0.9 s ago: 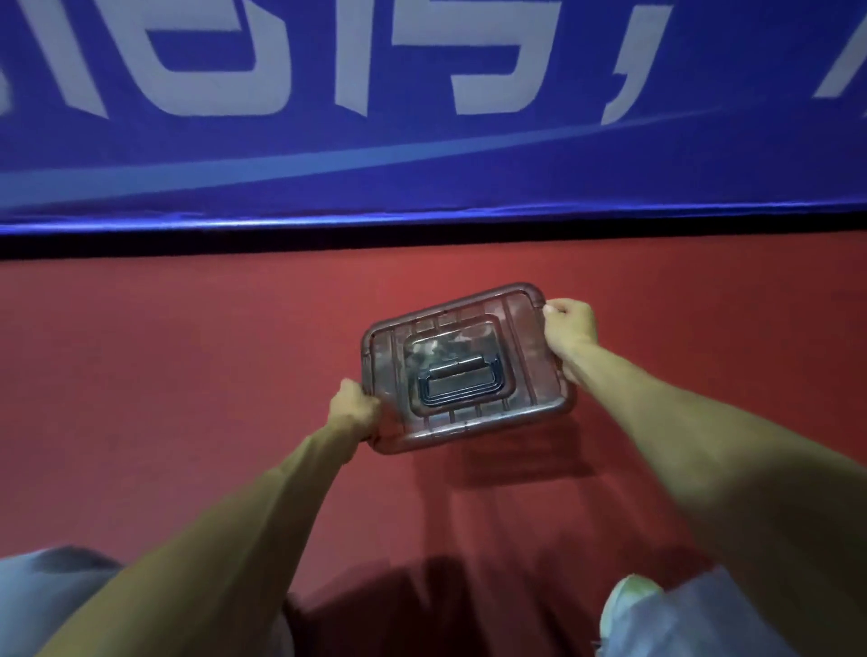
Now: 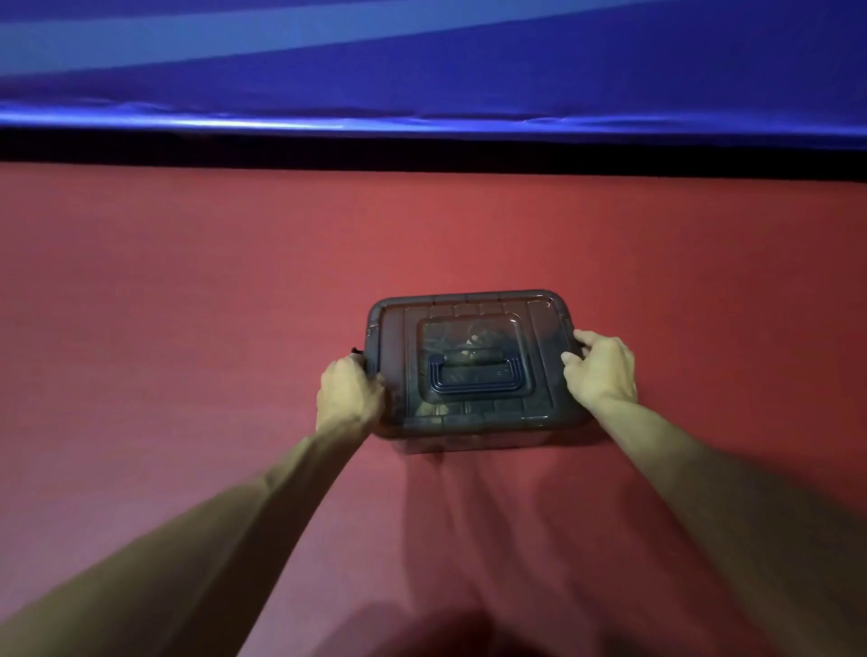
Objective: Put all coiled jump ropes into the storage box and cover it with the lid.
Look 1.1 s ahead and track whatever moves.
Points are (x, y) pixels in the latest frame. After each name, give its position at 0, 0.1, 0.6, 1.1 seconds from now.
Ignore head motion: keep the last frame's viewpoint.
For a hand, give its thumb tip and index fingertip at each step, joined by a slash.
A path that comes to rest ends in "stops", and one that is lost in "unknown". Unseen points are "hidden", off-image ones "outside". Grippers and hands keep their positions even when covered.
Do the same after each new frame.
right hand: (568, 352)/(578, 330) (565, 356)/(576, 335) (557, 356)/(585, 371) (565, 365)/(577, 369)

